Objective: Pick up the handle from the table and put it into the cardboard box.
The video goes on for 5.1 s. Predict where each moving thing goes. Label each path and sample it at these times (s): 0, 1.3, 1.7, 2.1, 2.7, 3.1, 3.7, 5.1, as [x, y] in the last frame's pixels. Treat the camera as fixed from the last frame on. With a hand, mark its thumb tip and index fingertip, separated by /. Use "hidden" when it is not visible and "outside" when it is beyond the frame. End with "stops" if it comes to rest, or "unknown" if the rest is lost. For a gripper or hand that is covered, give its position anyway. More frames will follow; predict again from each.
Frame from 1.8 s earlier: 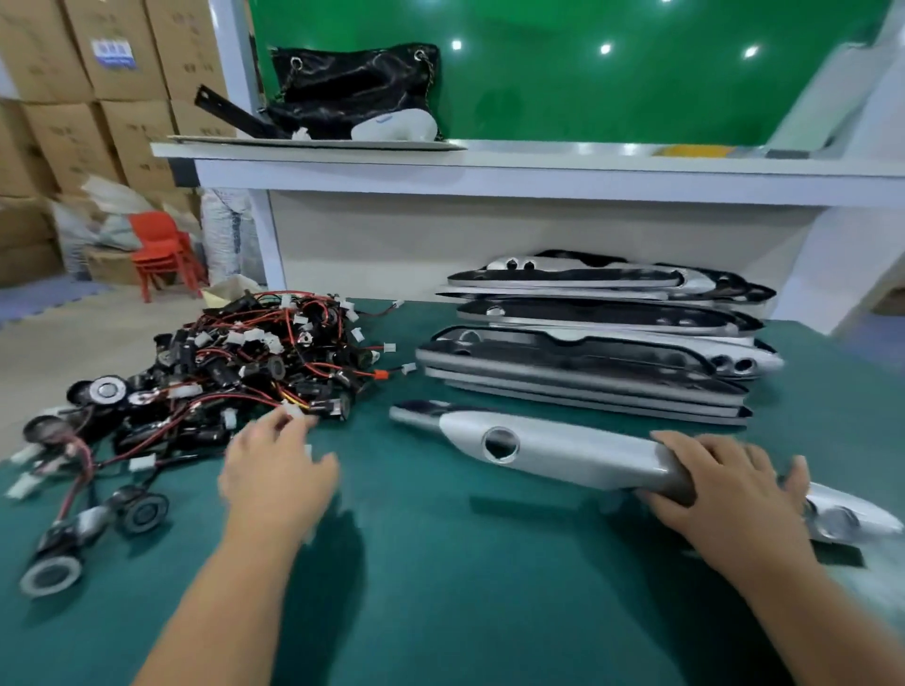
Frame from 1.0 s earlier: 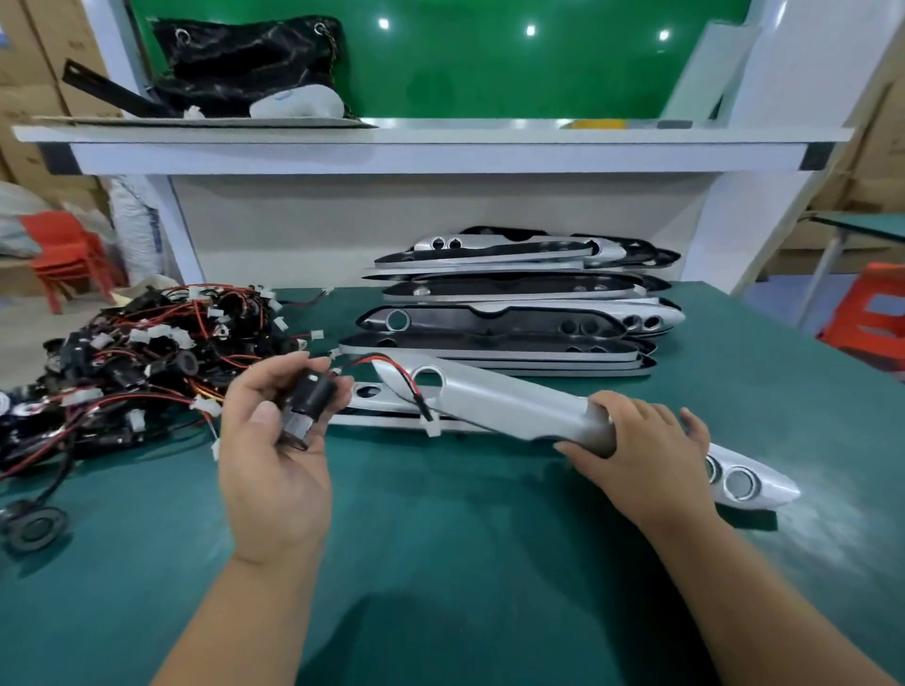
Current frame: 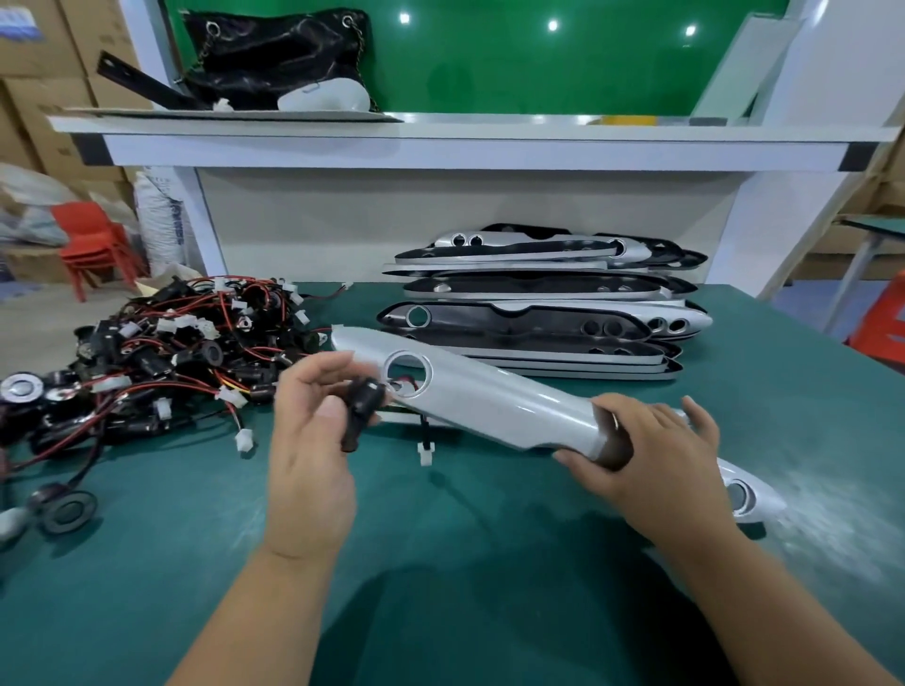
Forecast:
silver handle shell: [559, 420] [541, 434] [569, 441] [576, 453] [596, 474] [600, 475] [608, 477] [615, 477]
round key switch with wires: [362, 406] [392, 408] [430, 413] [438, 420] [448, 451] [449, 457] [451, 462] [459, 462]
left hand: [337, 400]/[347, 359] [381, 401]/[388, 369] [397, 392]/[428, 374] [424, 407]/[416, 372] [433, 441]/[415, 412] [437, 443]/[418, 426] [439, 443]/[419, 428] [430, 435]/[429, 426]
right hand: [553, 449]/[590, 417] [553, 478]/[567, 415] [422, 430]/[416, 373] [407, 455]/[437, 391] [450, 462]/[461, 412] [436, 471]/[458, 423] [428, 470]/[466, 425] [433, 480]/[474, 428]

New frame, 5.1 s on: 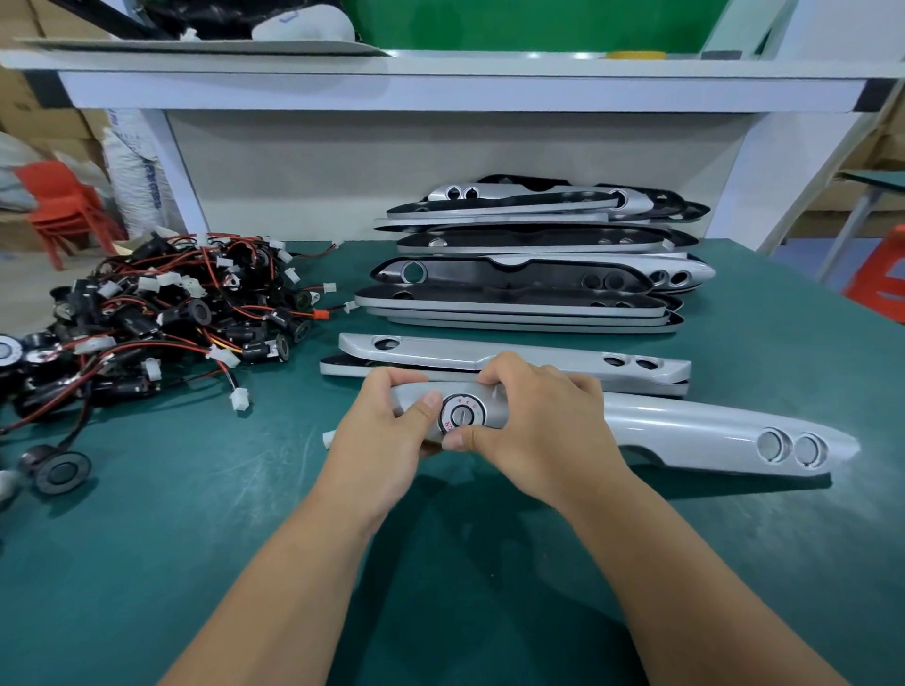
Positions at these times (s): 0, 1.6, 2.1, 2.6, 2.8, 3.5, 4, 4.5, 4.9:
silver handle shell: [622, 424] [555, 439] hidden hidden hidden outside hidden hidden hidden
silver handle shell: [515, 354] [515, 354] [515, 354] [515, 354] [515, 354] [515, 354] [492, 356] [530, 327] [525, 302]
round key switch with wires: [462, 414] [395, 417] outside outside outside outside hidden hidden hidden
left hand: [433, 387]/[432, 379] [395, 400]/[355, 359] outside outside outside [648, 456]/[674, 454] [261, 369]/[266, 350] [398, 393]/[402, 359] [460, 380]/[455, 351]
right hand: [438, 432]/[478, 380] [722, 517]/[757, 435] unknown

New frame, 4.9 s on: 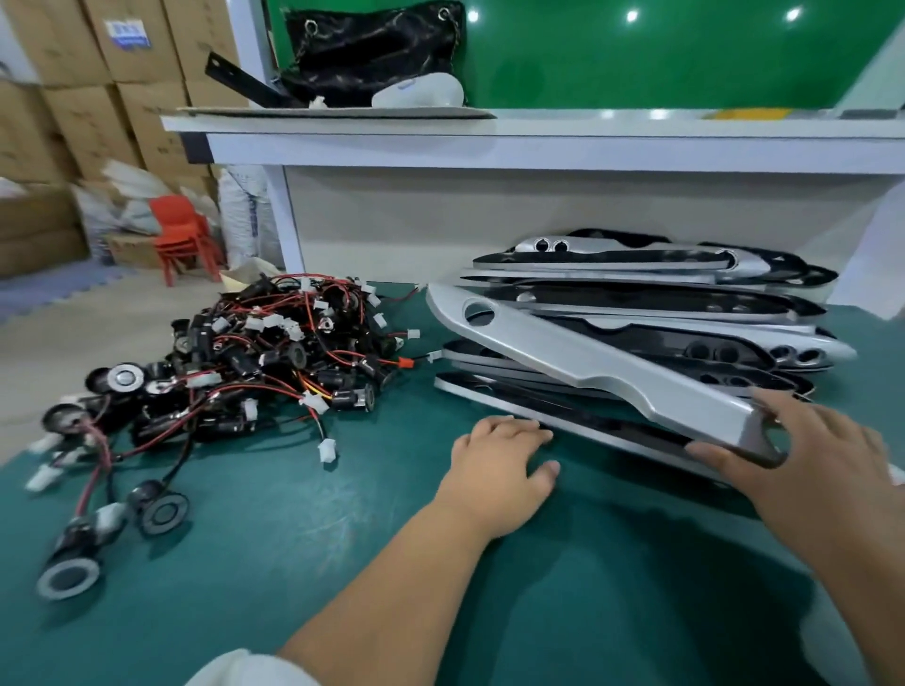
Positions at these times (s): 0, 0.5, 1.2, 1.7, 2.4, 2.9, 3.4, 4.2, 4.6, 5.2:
silver handle shell: [636, 379] [647, 360] [633, 442] [630, 438] [626, 434] [595, 463] [610, 461] [707, 511] [719, 515] [745, 535]
round key switch with wires: [160, 509] [172, 513] [126, 374] [268, 436] [328, 480] [396, 457] [453, 417] [520, 446] [535, 452] [553, 483]
left hand: [554, 457]/[547, 420] [189, 511]/[190, 468] [121, 361]/[112, 324] [258, 428]/[285, 376] [301, 476]/[353, 442] [407, 407]/[410, 397] [465, 403]/[421, 373] [517, 431]/[482, 379] [515, 436]/[494, 395] [543, 470]/[512, 436]
right hand: [694, 436]/[750, 393] [730, 465]/[787, 413] [691, 496]/[742, 438] [691, 494]/[742, 438] [695, 492]/[749, 430] [682, 518]/[722, 436] [709, 548]/[731, 460] [524, 461]/[526, 409] [521, 470]/[543, 425] [548, 457]/[577, 453]

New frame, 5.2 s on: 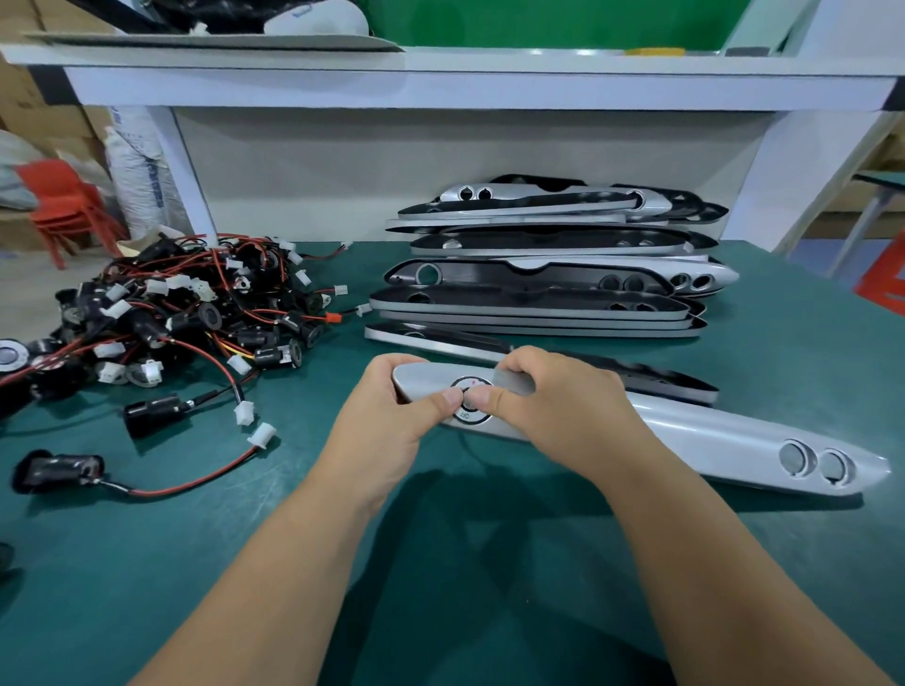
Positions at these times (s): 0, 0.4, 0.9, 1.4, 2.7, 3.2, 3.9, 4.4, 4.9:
silver handle shell: [639, 427] [644, 432] [653, 435] [657, 437] [616, 427] hidden hidden hidden hidden
round key switch with wires: [471, 400] [469, 410] [477, 415] [474, 419] [464, 419] hidden hidden hidden hidden
left hand: [463, 392]/[435, 367] [463, 402]/[436, 379] [477, 412]/[441, 384] [472, 414]/[438, 393] [460, 409]/[434, 391] unknown
right hand: [466, 379]/[496, 375] [463, 381]/[496, 388] [472, 382]/[501, 391] [469, 386]/[508, 393] [765, 483]/[804, 413] unknown

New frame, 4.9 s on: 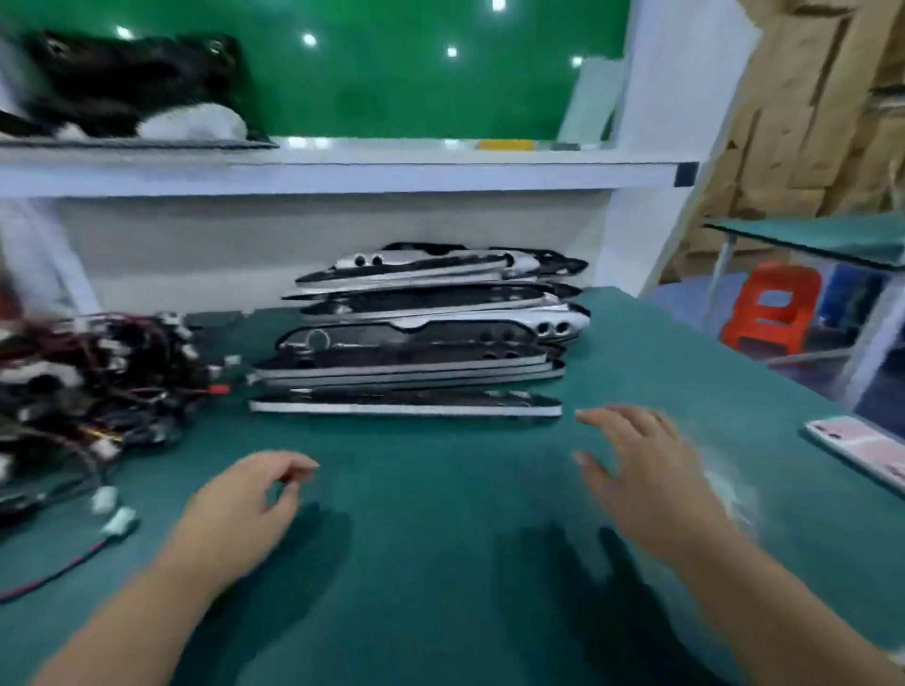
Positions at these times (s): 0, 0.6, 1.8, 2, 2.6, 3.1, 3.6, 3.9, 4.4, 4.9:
silver handle shell: [406, 405] [356, 413] [457, 432] [454, 433] [441, 435] [447, 437] [436, 435] [435, 436] [400, 459] [392, 422]
round key switch with wires: outside outside [33, 483] [59, 467] [105, 446] [111, 437] [121, 419] [108, 409] [269, 430] [259, 407]
left hand: [296, 484]/[324, 466] [231, 420]/[176, 389] unknown
right hand: [574, 452]/[576, 407] [443, 404]/[465, 423] [462, 461]/[492, 411] [460, 459]/[489, 411] [460, 470]/[484, 414] [464, 466]/[490, 413] [461, 472]/[482, 413] [458, 474]/[478, 412] [445, 509]/[458, 432] [455, 476]/[479, 412]

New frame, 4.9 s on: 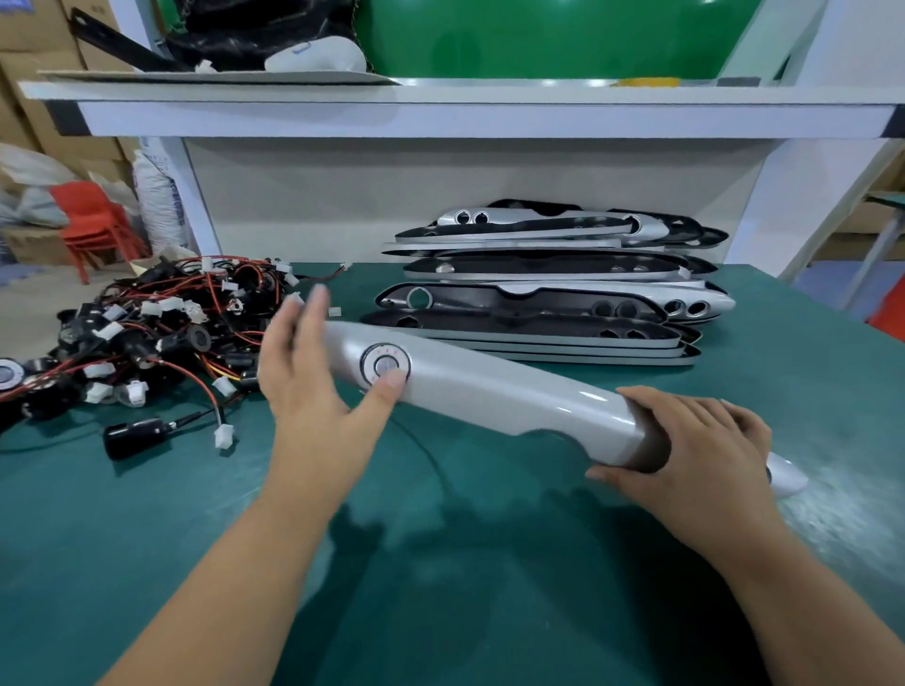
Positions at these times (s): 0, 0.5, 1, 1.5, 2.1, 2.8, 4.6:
silver handle shell: [552, 406] [571, 424] [569, 433] [604, 455] [617, 458] [616, 459] [624, 467]
round key switch with wires: [385, 366] [433, 384] [420, 385] [438, 427] [443, 432] [445, 433] [451, 442]
left hand: [399, 367]/[337, 285] [410, 381]/[412, 369] [409, 371]/[404, 366] [434, 429]/[409, 391] [433, 426]/[402, 378] [432, 419]/[411, 392] [447, 445]/[415, 410]
right hand: [587, 471]/[617, 401] [479, 417]/[480, 349] [395, 412]/[439, 375] [449, 424]/[483, 399] [447, 425]/[496, 408] [439, 447]/[495, 401] [476, 454]/[510, 403]

